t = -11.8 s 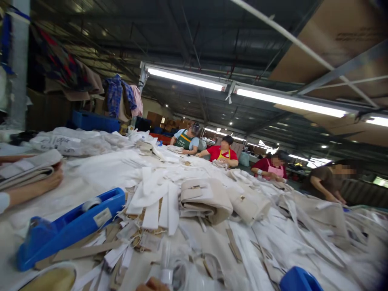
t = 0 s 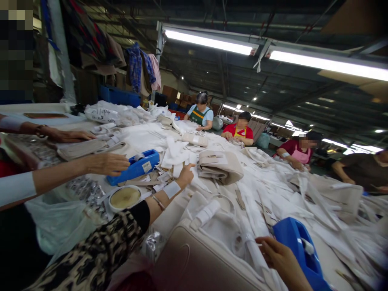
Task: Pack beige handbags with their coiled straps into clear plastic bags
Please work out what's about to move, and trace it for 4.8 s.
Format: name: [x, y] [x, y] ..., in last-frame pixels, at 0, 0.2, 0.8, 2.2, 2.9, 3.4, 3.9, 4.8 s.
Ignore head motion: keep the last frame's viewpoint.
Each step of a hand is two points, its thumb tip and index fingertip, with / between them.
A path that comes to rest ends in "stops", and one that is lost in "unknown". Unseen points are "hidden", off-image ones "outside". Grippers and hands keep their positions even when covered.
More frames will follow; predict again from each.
beige handbag with wrapped handles and coiled straps: [208, 260] [208, 262] [206, 262] [208, 254] [204, 249] [201, 257] [204, 259] [217, 273]
left hand: [195, 176]/[199, 167] [189, 184]/[197, 174] [203, 204]/[206, 202] [206, 206]/[204, 202] [207, 206]/[204, 204] [201, 198]/[199, 200] [187, 254]/[191, 223] [189, 248]/[189, 244]
right hand: [260, 239]/[255, 245] [263, 246]/[259, 246] [245, 231]/[241, 218] [241, 224]/[237, 217] [225, 234]/[211, 224] [226, 236]/[211, 227] [224, 237]/[210, 220] [228, 232]/[218, 214]

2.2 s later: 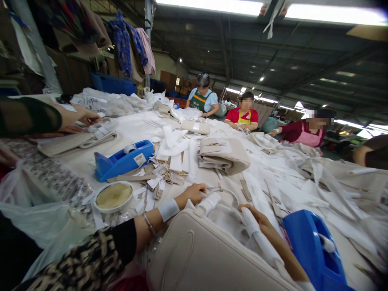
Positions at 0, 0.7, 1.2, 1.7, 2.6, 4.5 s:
beige handbag with wrapped handles and coiled straps: [209, 255] [204, 251] [201, 259] [203, 268] outside outside
left hand: [206, 200]/[204, 196] [208, 201]/[205, 198] [199, 195]/[197, 197] [177, 275]/[187, 226] [182, 261]/[185, 251] [179, 265]/[176, 231]
right hand: [247, 221]/[242, 212] [228, 234]/[212, 222] [229, 236]/[212, 225] [227, 236]/[211, 216] [232, 236]/[220, 214] unknown

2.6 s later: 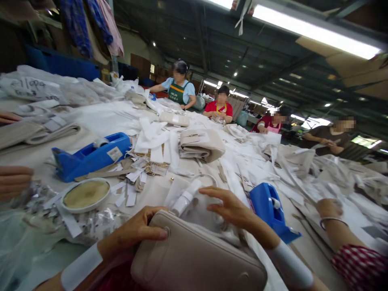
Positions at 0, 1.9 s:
left hand: [167, 237]/[170, 230] [165, 242]/[160, 216]

